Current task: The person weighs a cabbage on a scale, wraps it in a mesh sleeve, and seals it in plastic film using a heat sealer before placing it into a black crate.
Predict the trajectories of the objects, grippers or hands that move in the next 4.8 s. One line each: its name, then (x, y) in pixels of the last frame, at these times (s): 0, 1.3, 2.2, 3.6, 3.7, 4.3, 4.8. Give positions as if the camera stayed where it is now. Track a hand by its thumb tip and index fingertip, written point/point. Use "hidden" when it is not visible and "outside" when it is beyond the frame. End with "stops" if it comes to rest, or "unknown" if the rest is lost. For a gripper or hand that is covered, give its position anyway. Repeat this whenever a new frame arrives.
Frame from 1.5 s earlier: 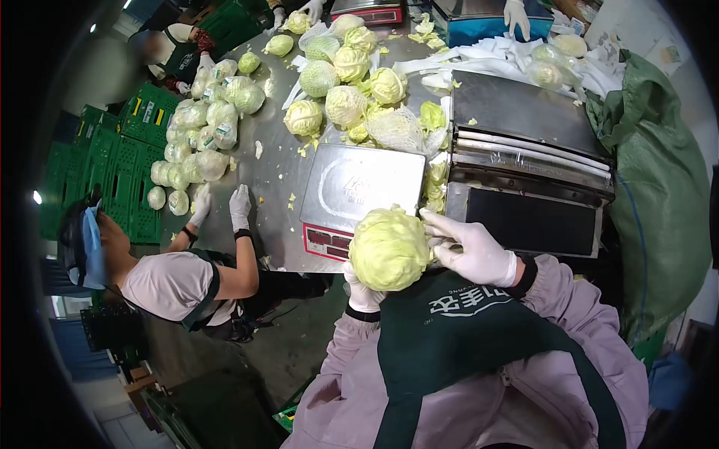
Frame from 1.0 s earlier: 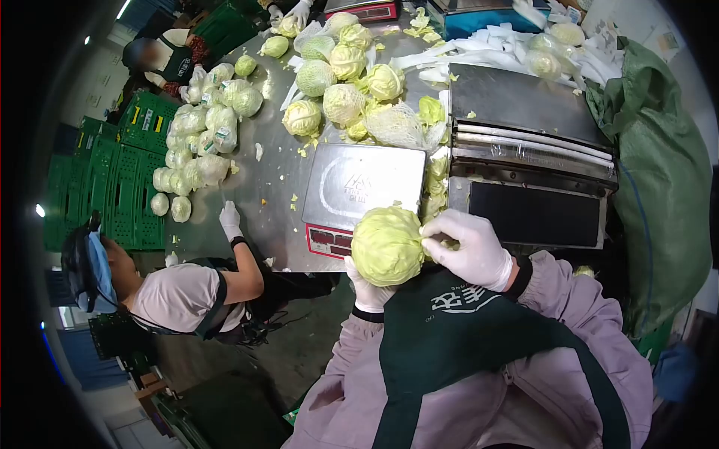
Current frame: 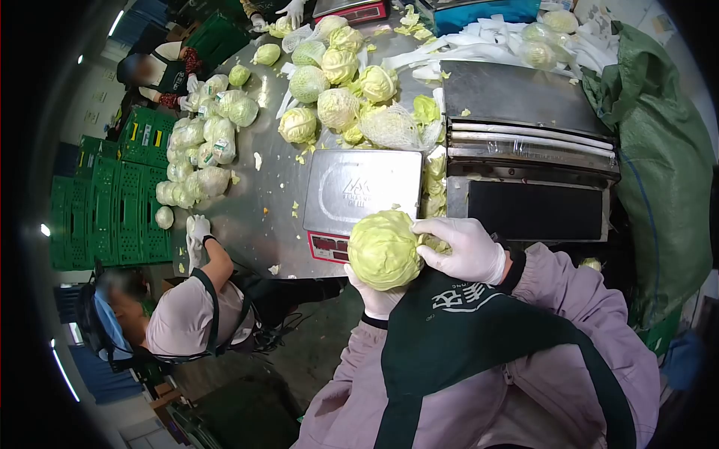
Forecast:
pale green cabbage: (385, 250) (405, 253) (411, 264) stops
left hand: (341, 265)/(376, 228) (358, 265)/(389, 234) (368, 281)/(397, 242) (365, 270)/(399, 238) (358, 264)/(396, 235) stops
right hand: (421, 249)/(419, 229) (434, 243)/(435, 233) (491, 219)/(490, 211) (459, 246)/(436, 226) (458, 240)/(437, 225) (444, 254)/(435, 225) (450, 230)/(438, 219)

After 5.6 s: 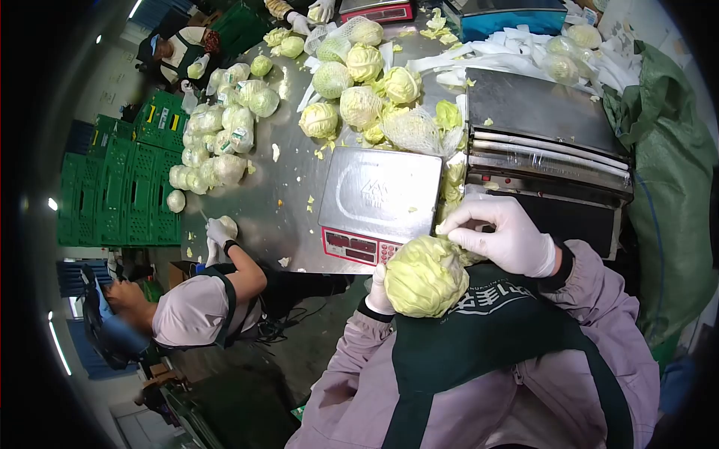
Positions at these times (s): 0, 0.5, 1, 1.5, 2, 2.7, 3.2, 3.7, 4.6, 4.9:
pale green cabbage: (425, 276) (427, 273) (432, 271) (417, 262) (422, 267) (417, 267) (426, 271) (428, 268) (399, 238) (397, 239)
left hand: (374, 264)/(426, 243) (388, 273)/(422, 236) (396, 279)/(422, 233) (383, 273)/(407, 228) (397, 278)/(406, 233) (412, 282)/(403, 236) (420, 286)/(411, 241) (402, 272)/(417, 236) (359, 238)/(398, 215) (369, 234)/(400, 213)
right hand: (452, 248)/(448, 237) (462, 278)/(465, 273) (470, 275)/(469, 268) (449, 266)/(445, 239) (443, 276)/(438, 257) (442, 280)/(441, 262) (460, 265)/(464, 264) (442, 257)/(441, 255) (442, 244)/(430, 228) (428, 253)/(417, 237)

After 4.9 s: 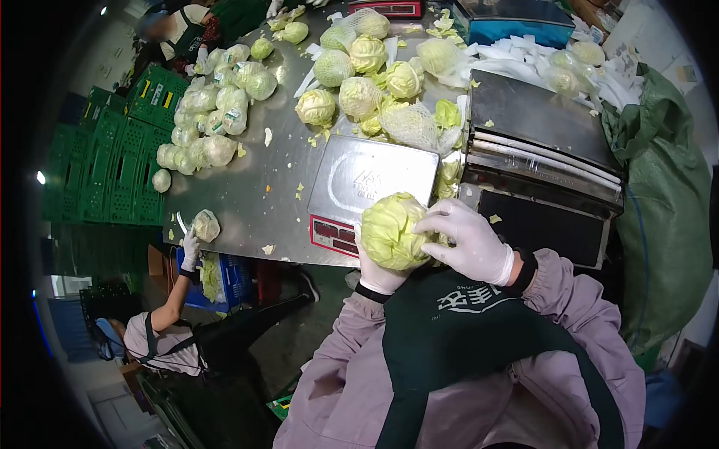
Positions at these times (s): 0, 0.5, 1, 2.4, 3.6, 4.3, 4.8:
pale green cabbage: (397, 231) (383, 238) (384, 247) (383, 195) (378, 182) (574, 126) (574, 126)
left hand: (366, 224)/(400, 205) (411, 252)/(405, 222) (420, 267)/(410, 237) (367, 203)/(357, 182) (385, 184)/(366, 164) (569, 141)/(554, 110) (529, 158)/(546, 160)
right hand: (430, 247)/(420, 229) (473, 262)/(472, 254) (426, 257)/(423, 227) (425, 270)/(427, 255) (516, 221)/(504, 212) (592, 128)/(589, 111) (604, 182)/(597, 177)

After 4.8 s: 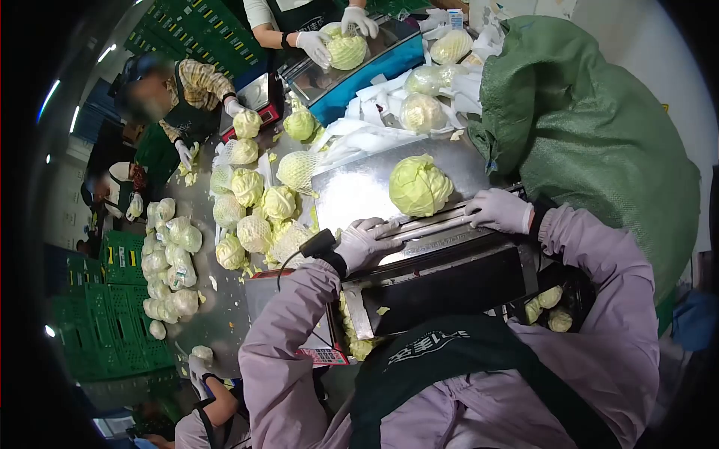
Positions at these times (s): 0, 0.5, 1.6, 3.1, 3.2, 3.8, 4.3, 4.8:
pale green cabbage: (420, 186) (420, 186) (426, 311) (445, 399) (457, 399) (569, 344) (561, 339) hidden
clear plastic film: (433, 219) (399, 142) (426, 312) (445, 400) (457, 399) (570, 344) (561, 339) hidden
left hand: (381, 250)/(398, 243) (333, 162)/(337, 135) (416, 337)/(423, 316) (458, 378)/(472, 377) (463, 367)/(474, 372) (514, 342)/(508, 327) (489, 341)/(488, 326) (242, 328)/(239, 320)
right hand: (482, 224)/(469, 225) (466, 119)/(448, 99) (455, 326)/(441, 311) (461, 355)/(455, 350) (490, 367)/(482, 352) (576, 341)/(576, 349) (561, 335)/(566, 332) (456, 307)/(452, 296)

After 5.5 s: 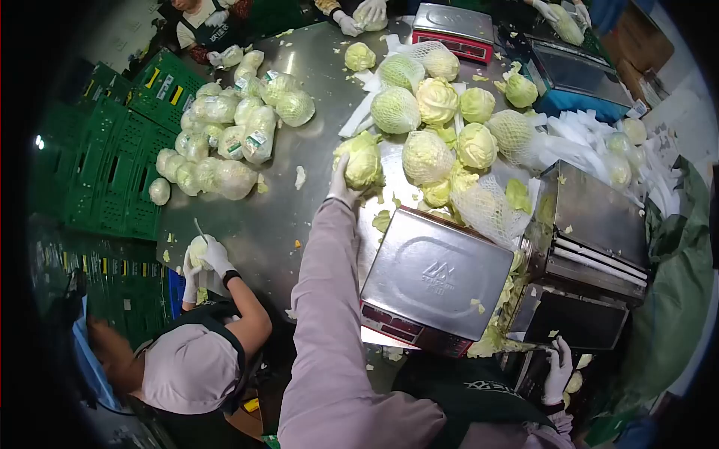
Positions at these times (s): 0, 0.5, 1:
pale green cabbage: (359, 162) (449, 295) (466, 297)
left hand: (345, 153)/(351, 151) (411, 329)/(437, 270) (457, 335)/(446, 301)
right hand: (555, 352)/(560, 338) (480, 353)/(493, 278) (479, 330)/(488, 276)

